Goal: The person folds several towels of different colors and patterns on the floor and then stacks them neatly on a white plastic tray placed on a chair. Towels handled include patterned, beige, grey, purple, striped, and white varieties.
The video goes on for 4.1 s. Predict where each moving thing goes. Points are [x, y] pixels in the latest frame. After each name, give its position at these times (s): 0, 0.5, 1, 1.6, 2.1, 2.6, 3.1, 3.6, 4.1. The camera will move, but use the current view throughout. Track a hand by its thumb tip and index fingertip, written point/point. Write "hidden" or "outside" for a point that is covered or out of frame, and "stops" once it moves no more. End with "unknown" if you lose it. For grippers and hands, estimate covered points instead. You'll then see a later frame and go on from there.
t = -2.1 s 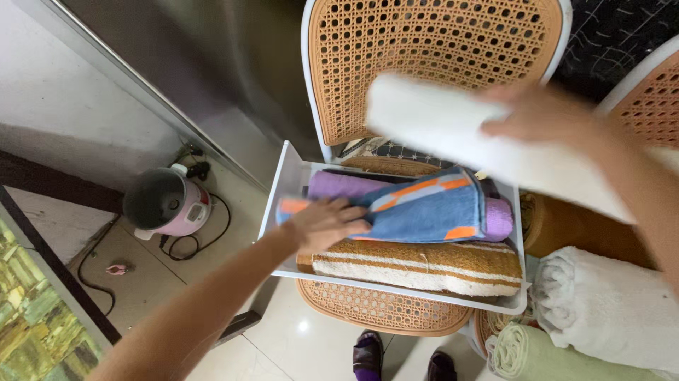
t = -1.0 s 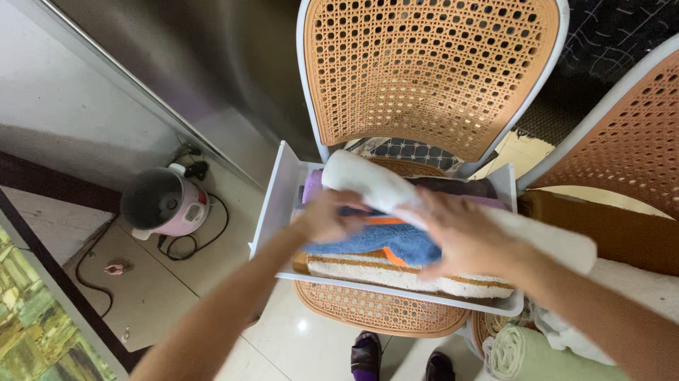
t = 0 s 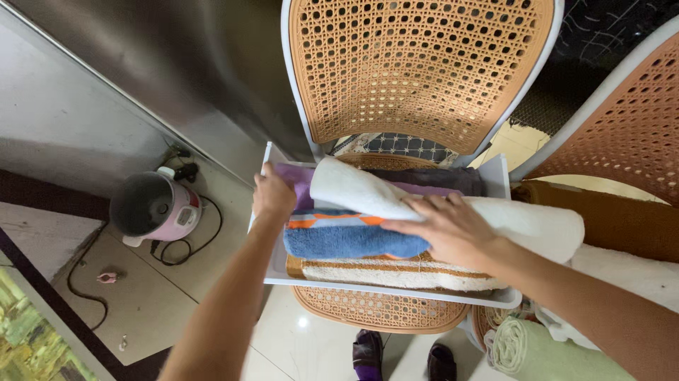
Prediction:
slim white rolled towel: [446, 214] [443, 193] [441, 194] [392, 216] [390, 195] [393, 194] [391, 213] [387, 217] [392, 211]
blue and orange patterned towel: [359, 237] [379, 213] [381, 217] [347, 256] [347, 222] [354, 220] [342, 235] [344, 223] [344, 223]
ochre towel with thin white stripes: [395, 274] [406, 263] [356, 257] [367, 269] [367, 269] [355, 255] [352, 266] stops
purple rolled towel: [393, 190] [361, 161] stops
left hand: [289, 180]/[269, 168] [349, 268]/[357, 223] [302, 259]/[315, 229] [341, 260]/[355, 209] [318, 205]/[325, 170] [321, 219]/[336, 174] [319, 229]/[342, 197] [293, 213]/[338, 187] [378, 218]/[377, 179]
right hand: [437, 232]/[380, 225] [424, 214]/[380, 192] [427, 217]/[375, 198] [394, 259]/[345, 228] [413, 210]/[367, 192] [378, 279]/[360, 239] [372, 266]/[367, 216] [398, 228]/[372, 192] [392, 286]/[389, 271]

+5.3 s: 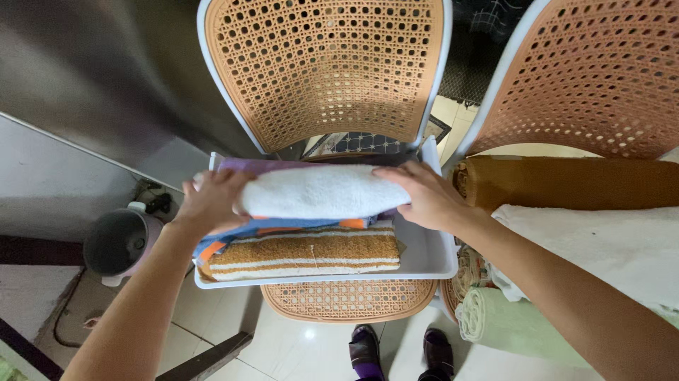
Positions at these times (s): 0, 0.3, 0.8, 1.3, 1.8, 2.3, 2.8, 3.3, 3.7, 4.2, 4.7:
slim white rolled towel: [313, 193] [316, 205] [307, 199] [291, 199] stops
thick white rolled towel: [599, 252] [599, 252] [599, 252] [599, 252] [596, 257] [596, 255] [636, 260] [636, 190] [511, 192] [458, 216] [436, 205]
left hand: [254, 228]/[257, 177] [259, 232]/[262, 186] [262, 229]/[264, 176] [397, 193]/[397, 156] [522, 204]/[486, 203] [571, 221]/[522, 211] [611, 285]/[558, 231] [571, 276]/[528, 169] [451, 173]/[440, 189] [404, 210]/[412, 170] [394, 198]/[396, 174]
right hand: [404, 209]/[376, 172] [403, 235]/[381, 184] [375, 213]/[351, 194] [520, 191]/[510, 175] [593, 258]/[614, 244] [591, 239]/[572, 269] outside/[629, 269] outside/[599, 176] [518, 212]/[475, 211] [486, 201]/[457, 204] [462, 183]/[445, 187]

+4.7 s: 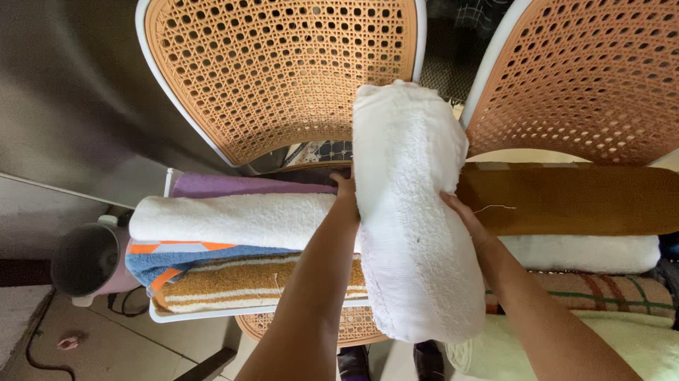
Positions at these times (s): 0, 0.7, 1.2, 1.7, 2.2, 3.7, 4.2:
slim white rolled towel: [246, 220] [246, 220] [246, 220] [246, 220] [246, 220] [225, 220] [226, 215]
thick white rolled towel: [414, 212] [392, 199] [387, 207] [372, 204] [382, 206] [370, 202] [373, 195]
left hand: [372, 202]/[373, 176] [357, 137]/[369, 138] [315, 127]/[349, 135] [342, 129]/[355, 141] [406, 162]/[403, 165] [346, 283]/[337, 230] [332, 259]/[334, 244]
right hand: [438, 192]/[422, 193] [419, 181]/[400, 187] [416, 179]/[398, 188] [413, 173]/[404, 182] [419, 192]/[398, 203] [392, 218]/[429, 196] [383, 261]/[421, 205]

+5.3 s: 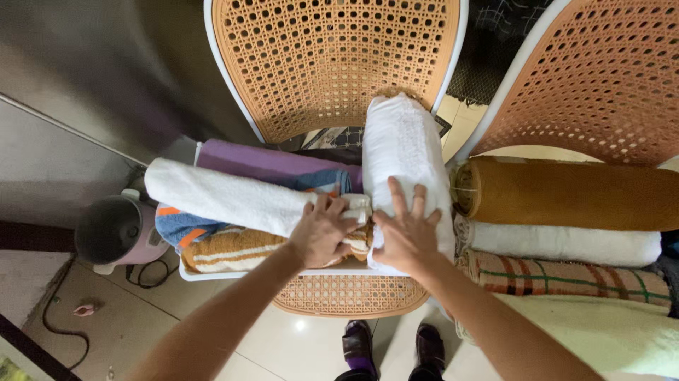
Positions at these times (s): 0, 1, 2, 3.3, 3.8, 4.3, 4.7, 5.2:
slim white rolled towel: [255, 203] [289, 211] [269, 214] [267, 216] [281, 221] stops
thick white rolled towel: [405, 182] [404, 199] [408, 191] stops
left hand: [349, 248]/[355, 225] [238, 189]/[204, 189] [240, 189]/[227, 167] [216, 258]/[208, 211] [242, 177]/[255, 157] [301, 196]/[313, 174] [303, 192]/[297, 160] [246, 257]/[253, 201]
right hand: [378, 262]/[380, 221] [376, 180]/[425, 135] [331, 211]/[334, 166] [334, 234]/[315, 196] [356, 160]/[346, 156] [372, 187]/[370, 187] [373, 174]/[354, 156] [354, 206]/[327, 169]

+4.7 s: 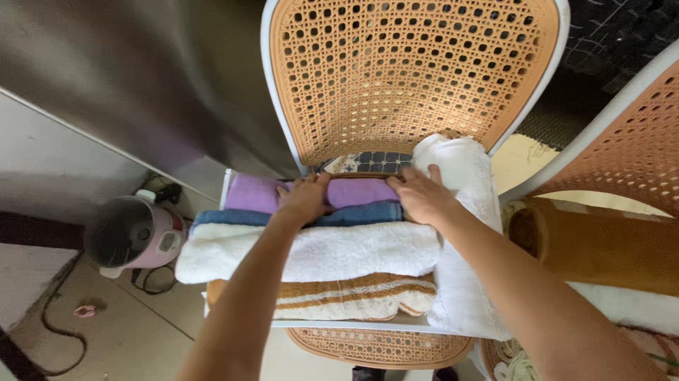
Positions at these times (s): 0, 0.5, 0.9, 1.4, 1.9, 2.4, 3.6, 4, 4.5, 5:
plain brown rolled towel: [599, 246] [599, 246] [599, 246] [599, 246] [599, 246] [637, 242] [515, 181] [318, 214] [322, 206] [314, 199]
left hand: [331, 212]/[327, 176] [267, 278]/[280, 218] [266, 289]/[286, 205] [270, 290]/[287, 203] [441, 153]/[421, 133] [543, 177]/[495, 186] [343, 126]/[340, 119] [193, 179]/[160, 180] [249, 172]/[247, 167] [265, 173]/[263, 157]
right hand: [411, 201]/[390, 179] [390, 238]/[363, 194] [400, 305]/[359, 237] [386, 313]/[352, 236] [594, 186]/[600, 174] outside [671, 181]/[641, 169] [429, 191]/[419, 180] [424, 190]/[420, 154] [466, 169]/[461, 151]

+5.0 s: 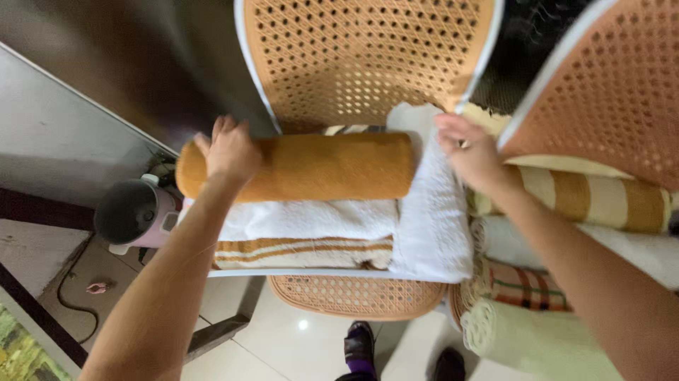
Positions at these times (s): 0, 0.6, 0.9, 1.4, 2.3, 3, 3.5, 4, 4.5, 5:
light green rolled towel: [541, 341] [541, 341] [552, 334] [561, 331] [470, 198] [318, 214] [316, 217] [312, 226] [301, 232] [311, 239]
left hand: [253, 144]/[251, 130] [518, 277]/[486, 262] [500, 323]/[457, 291] [495, 306]/[475, 294] [354, 196]/[369, 199] [196, 212]/[183, 211] [201, 196]/[190, 190] [208, 206]/[197, 199] [268, 197]/[245, 168] [280, 218]/[259, 198]
right hand: [441, 138]/[437, 121] [672, 315]/outside outside outside [600, 143]/[575, 161] [393, 221]/[385, 195] [367, 259]/[356, 211] [376, 264]/[363, 218] [364, 260]/[344, 215] [375, 271]/[352, 231]

